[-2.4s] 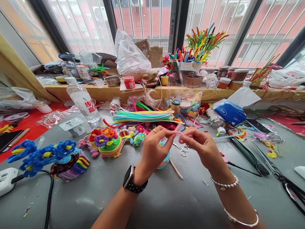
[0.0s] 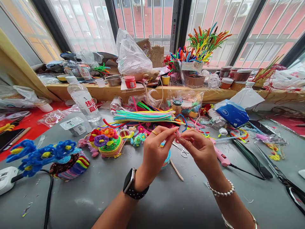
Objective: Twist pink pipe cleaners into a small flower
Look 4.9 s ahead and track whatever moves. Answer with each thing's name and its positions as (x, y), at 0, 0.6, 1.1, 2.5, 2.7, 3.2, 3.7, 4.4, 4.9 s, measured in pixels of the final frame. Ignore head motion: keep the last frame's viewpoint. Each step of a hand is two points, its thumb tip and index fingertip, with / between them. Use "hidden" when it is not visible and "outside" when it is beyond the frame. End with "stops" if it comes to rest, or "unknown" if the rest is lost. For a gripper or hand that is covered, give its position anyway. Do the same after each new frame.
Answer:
left hand: (176, 135)/(180, 128) (172, 135)/(176, 133) (174, 135)/(177, 130) (179, 137)/(175, 126) (181, 138)/(179, 130) (179, 136)/(178, 134) (179, 135)/(180, 133) (174, 131)/(173, 129) (176, 131)/(175, 130)

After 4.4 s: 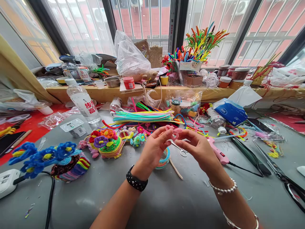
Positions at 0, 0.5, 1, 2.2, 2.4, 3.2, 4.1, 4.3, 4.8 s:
pink pipe cleaner: (173, 134) (175, 133) (175, 131) (181, 133) stops
left hand: (172, 131)/(171, 129) (174, 131)/(173, 130) (179, 135)/(176, 129) (178, 138)/(179, 133) (176, 138)/(179, 134) (177, 135)/(178, 133) (176, 136)/(176, 130) stops
right hand: (174, 143)/(174, 137) (175, 139)/(176, 138) (179, 136)/(175, 137) (181, 138)/(180, 129) (180, 138)/(179, 131) (181, 137)/(184, 126) stops

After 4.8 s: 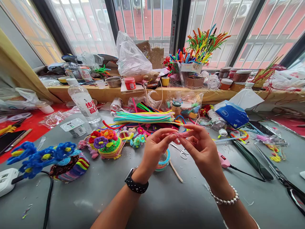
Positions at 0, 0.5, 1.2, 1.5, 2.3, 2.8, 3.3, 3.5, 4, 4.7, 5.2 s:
pink pipe cleaner: (180, 135) (179, 135) (177, 133) (177, 133) (178, 142) (180, 136) (178, 137) (179, 138) (176, 137) (183, 150) (185, 154)
left hand: (176, 136)/(177, 133) (179, 138)/(177, 134) (178, 137)/(178, 136) (178, 137)/(179, 136) (171, 131)/(173, 135) (174, 133)/(174, 134) (174, 133)/(175, 135) (175, 134)/(174, 135) (174, 133)/(173, 135) (179, 145)/(179, 149) (185, 151)/(184, 153)
right hand: (181, 140)/(184, 128) (181, 139)/(183, 128) (181, 139)/(180, 135) (180, 139)/(180, 134) (184, 151)/(186, 160) (188, 142)/(189, 145) (183, 142)/(184, 149) (181, 143)/(180, 142) (182, 145)/(182, 149) (179, 143)/(178, 149) (177, 149)/(177, 151)

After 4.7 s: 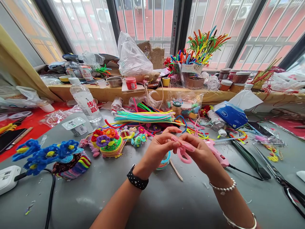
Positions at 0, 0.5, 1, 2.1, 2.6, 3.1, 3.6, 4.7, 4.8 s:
pink pipe cleaner: (183, 149) (185, 153) (185, 147) (191, 150) (189, 148) (192, 148) (188, 139) (189, 145) (188, 146)
left hand: (180, 143)/(180, 147) (185, 149)/(184, 152) (184, 142)/(184, 147) (191, 146)/(191, 154) (188, 143)/(187, 148) (191, 146)/(188, 152) (187, 143)/(189, 142) (188, 145)/(190, 151) (185, 140)/(188, 150)
right hand: (180, 142)/(179, 147) (178, 148)/(177, 150) (184, 136)/(183, 139) (184, 137)/(185, 143) (185, 134)/(184, 141) (191, 130)/(194, 139) (189, 133)/(189, 140) (189, 134)/(188, 146) (190, 133)/(188, 144)

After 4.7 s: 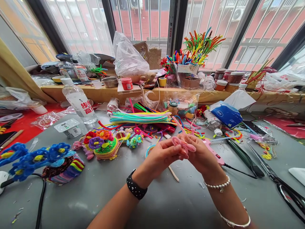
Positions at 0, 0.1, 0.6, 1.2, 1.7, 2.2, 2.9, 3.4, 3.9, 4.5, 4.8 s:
pink pipe cleaner: (183, 146) (182, 147) (180, 144) (182, 146) (181, 142) (175, 144) (169, 141) (176, 138) (174, 138) stops
left hand: (182, 146)/(184, 152) (179, 141)/(182, 151) (177, 137)/(176, 143) (181, 140)/(177, 147) (180, 138)/(176, 145) (180, 139)/(173, 144) (171, 133)/(174, 141) (173, 140)/(175, 135) (172, 139)/(174, 139) (176, 142)/(176, 138) (175, 140)/(174, 140)
right hand: (184, 135)/(183, 146) (184, 134)/(183, 145) (181, 135)/(183, 142) (179, 135)/(179, 143) (180, 135)/(182, 138) (177, 141)/(175, 144) (175, 138)/(173, 139) (178, 139)/(175, 141) (175, 140)/(172, 143) (176, 139)/(171, 141) (175, 140)/(172, 144)

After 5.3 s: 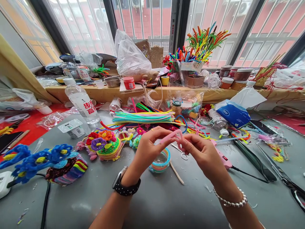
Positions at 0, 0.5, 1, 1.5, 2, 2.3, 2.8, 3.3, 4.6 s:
pink pipe cleaner: (177, 137) (173, 142) (171, 140) (174, 139) (175, 136) (170, 142) (173, 140) (179, 136) (182, 138)
left hand: (177, 140)/(178, 138) (173, 144)/(175, 142) (174, 137)/(173, 141) (176, 137)/(176, 148) (176, 139)/(180, 137) (170, 143)/(176, 144) (171, 142)/(175, 142) (175, 143)/(184, 134) (188, 146)/(184, 142)
right hand: (180, 141)/(177, 144) (177, 145)/(174, 147) (176, 142)/(173, 143) (178, 142)/(174, 143) (179, 142)/(174, 143) (175, 144)/(172, 148) (176, 143)/(172, 146) (181, 139)/(177, 141) (185, 138)/(184, 139)

